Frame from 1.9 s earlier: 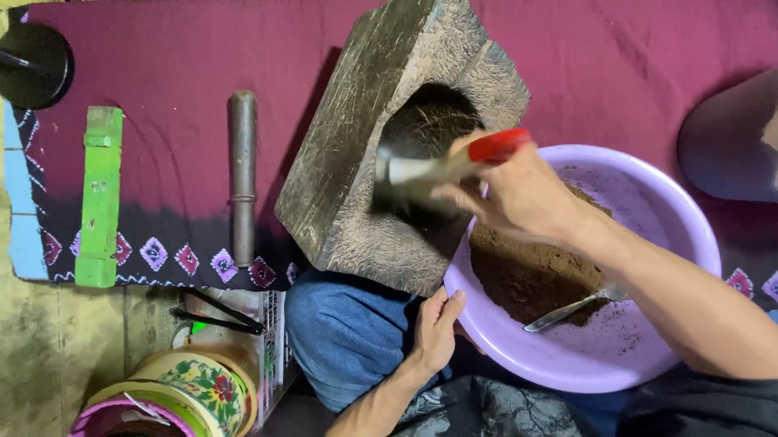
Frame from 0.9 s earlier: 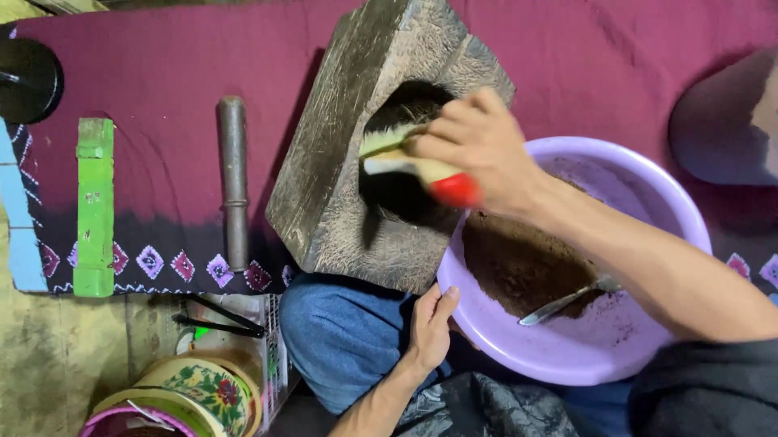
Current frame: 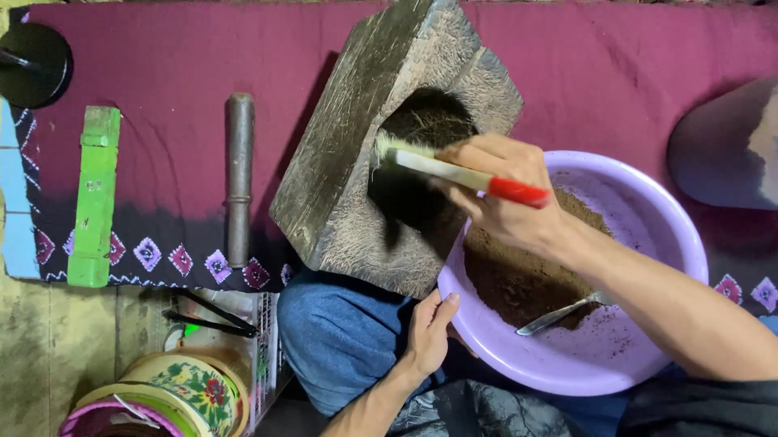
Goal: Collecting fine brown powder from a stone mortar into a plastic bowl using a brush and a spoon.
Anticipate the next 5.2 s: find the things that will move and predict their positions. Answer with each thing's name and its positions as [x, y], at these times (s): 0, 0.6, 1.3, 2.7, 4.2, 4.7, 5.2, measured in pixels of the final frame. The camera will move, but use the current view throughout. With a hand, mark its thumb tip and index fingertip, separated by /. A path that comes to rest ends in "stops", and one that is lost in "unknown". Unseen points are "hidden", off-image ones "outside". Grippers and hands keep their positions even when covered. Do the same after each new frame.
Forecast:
paintbrush with red-tipped handle: [450, 174] [428, 159] [428, 166] [414, 172] [421, 139] [432, 153] [439, 170]
right hand: [430, 177]/[435, 169] [422, 155]/[434, 154] [416, 165]/[430, 159] [407, 180]/[414, 165] [394, 157]/[400, 150] [403, 159]/[419, 148] [411, 187]/[422, 168]

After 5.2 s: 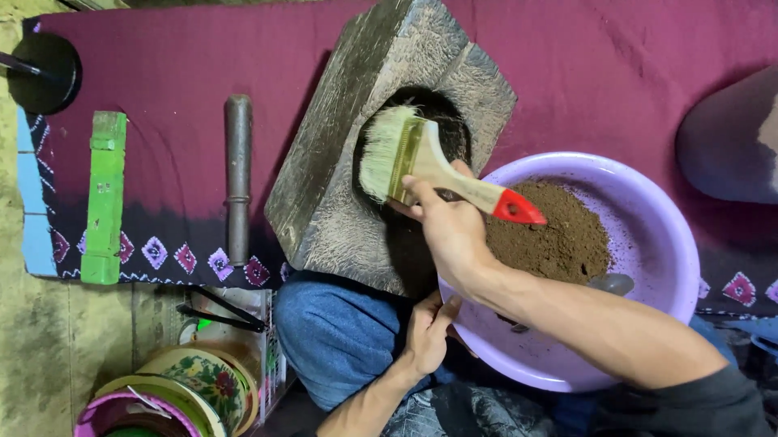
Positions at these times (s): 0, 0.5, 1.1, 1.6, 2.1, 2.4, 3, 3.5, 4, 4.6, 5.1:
paintbrush with red-tipped handle: [438, 170] [457, 183] [399, 166] [371, 177] [363, 166] [397, 193] [365, 169] [419, 186] [420, 243] [420, 222] [438, 231]
purple plastic bowl: [568, 271] [562, 280] [569, 287] [565, 287] [567, 290] [556, 283] [560, 280] [563, 284] [560, 281] [555, 284] [548, 291]
left hand: [455, 300]/[471, 297] [454, 302]/[465, 307] [450, 305]/[456, 319] [449, 308]/[457, 321] [450, 307]/[459, 320] [442, 301]/[452, 315] [448, 296]/[458, 309] [453, 297]/[462, 309] [454, 298]/[461, 314] [450, 298]/[459, 317] [456, 302]/[461, 327]
right hand: [408, 186]/[421, 167] [425, 203]/[438, 173] [396, 200]/[405, 197] [390, 172]/[374, 167] [396, 161]/[375, 154] [426, 183]/[447, 189] [401, 173]/[400, 170] [436, 204]/[444, 198] [422, 264]/[425, 252] [426, 262]/[441, 250] [429, 268]/[442, 250]

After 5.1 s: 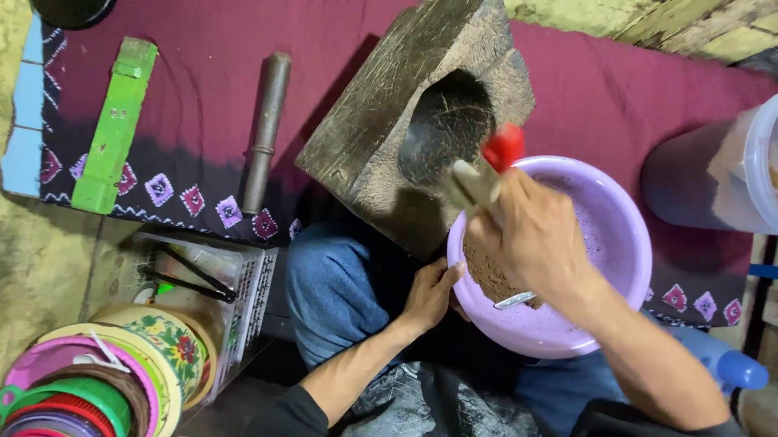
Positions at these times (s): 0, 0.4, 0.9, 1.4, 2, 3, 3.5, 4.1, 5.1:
paintbrush with red-tipped handle: [480, 180] [468, 207] [439, 134] [435, 131] [461, 107] [421, 136] [447, 133] [496, 125] [438, 134]
right hand: [467, 212]/[481, 197] [449, 232]/[456, 188] [434, 131]/[427, 122] [445, 141]/[452, 130] [466, 130]/[473, 126] [436, 148]/[439, 143] [454, 131]/[451, 119] [464, 131]/[465, 120] [451, 136]/[446, 125]

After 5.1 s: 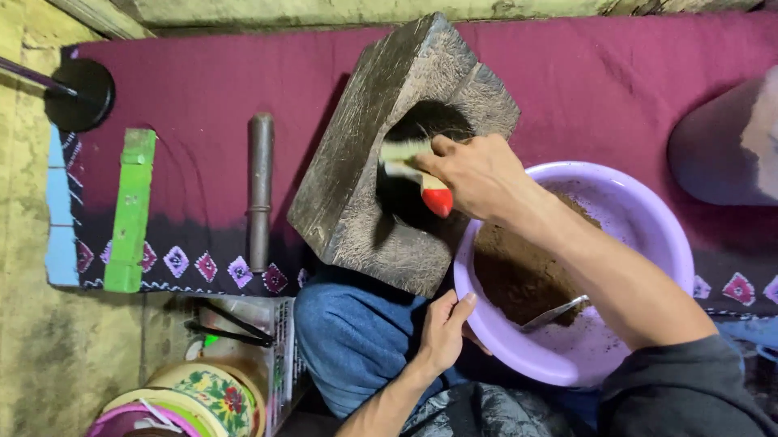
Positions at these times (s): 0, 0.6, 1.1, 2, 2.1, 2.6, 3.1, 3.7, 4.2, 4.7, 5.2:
paintbrush with red-tipped handle: [416, 168] [436, 193] [661, 221] [557, 329] [575, 319] [659, 278] [675, 348] [656, 321] [654, 325] [647, 272] [654, 255]
left hand: [472, 299]/[484, 306] [471, 289]/[479, 306] [472, 289]/[482, 305] [496, 339]/[492, 301] [502, 339]/[490, 298] [490, 305]/[464, 270] [495, 252]/[463, 266] [440, 305]/[432, 314] [312, 356]/[295, 344] [489, 306]/[474, 300] [480, 287]/[477, 303]
right hand: [429, 168]/[422, 157] [452, 198]/[476, 194] [619, 232]/[644, 229] [554, 327]/[548, 312] [585, 326]/[579, 320] [609, 275]/[618, 281] [650, 313]/[653, 335] [620, 308]/[640, 317] [626, 308]/[641, 312] [641, 268]/[646, 253] [658, 257]/[666, 259]

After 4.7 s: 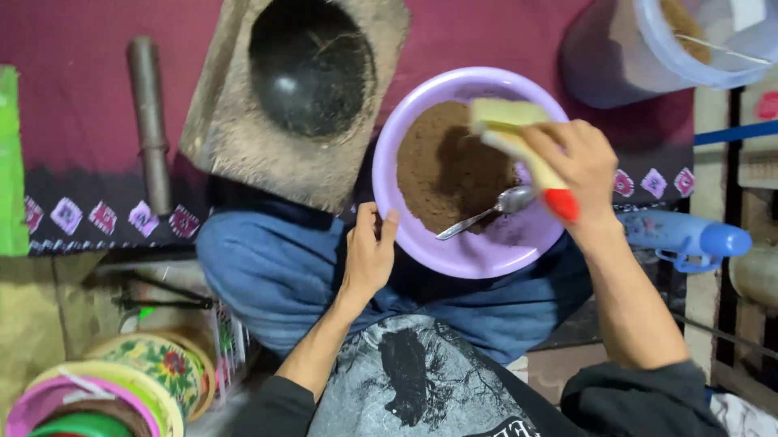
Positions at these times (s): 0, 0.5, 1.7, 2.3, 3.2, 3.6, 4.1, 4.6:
paintbrush with red-tipped handle: [520, 148] [532, 139] [564, 183] [556, 246] [534, 260] [540, 113] [537, 129] [534, 151]
purple plastic bowl: [474, 172] [469, 172] [467, 165] [469, 174] [479, 165] [465, 166] [469, 160] [470, 157]
left hand: [392, 213]/[383, 215] [385, 199]/[386, 219] [393, 218]/[402, 223] [378, 206]/[387, 225] [398, 197]/[387, 183] [400, 222]/[405, 207] [405, 221]/[409, 205] [413, 223]/[416, 208]
right hand: [514, 145]/[519, 132] [535, 139]/[543, 141] [545, 182]/[559, 192] [535, 236]/[538, 233] [528, 255]/[530, 238] [543, 140]/[554, 124] [536, 157]/[548, 152] [532, 161]/[541, 146]

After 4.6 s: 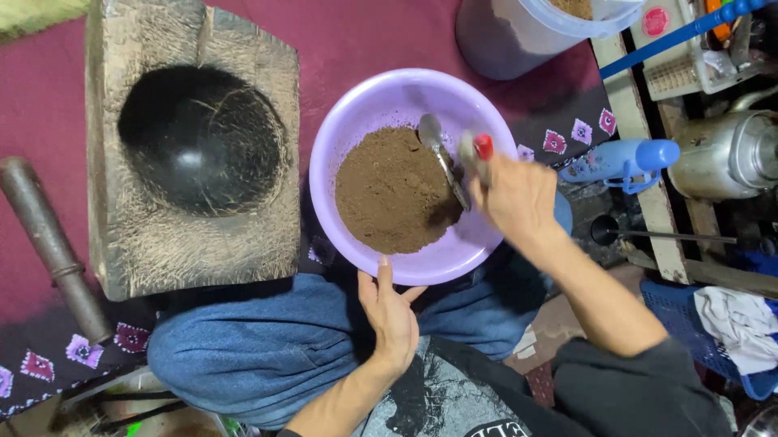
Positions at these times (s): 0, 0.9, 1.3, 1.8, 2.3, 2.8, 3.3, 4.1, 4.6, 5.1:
paintbrush with red-tipped handle: [474, 154] [500, 182] [511, 165] [508, 141] [508, 136] [501, 152] [480, 173] [450, 137] [434, 121] [420, 131]
purple plastic bowl: [415, 177] [415, 168] [421, 158] [412, 159] [404, 161] [408, 166] [408, 161] [414, 172] stops
left hand: [381, 261]/[380, 241] [399, 256]/[379, 241] [377, 229]/[358, 223] [381, 231]/[362, 230] [391, 241]/[371, 232] [397, 246]/[382, 237] [369, 236]/[349, 240] [356, 240]/[351, 228] [341, 232]/[337, 225] [383, 271]/[334, 244]
right hand: [476, 164]/[479, 148] [478, 187]/[502, 207] [488, 174]/[510, 196] [490, 162]/[513, 171] [485, 162]/[507, 174] [478, 178]/[497, 190] [469, 187]/[489, 201] [456, 148]/[472, 150] [441, 128]/[443, 126] [418, 137]/[410, 123]

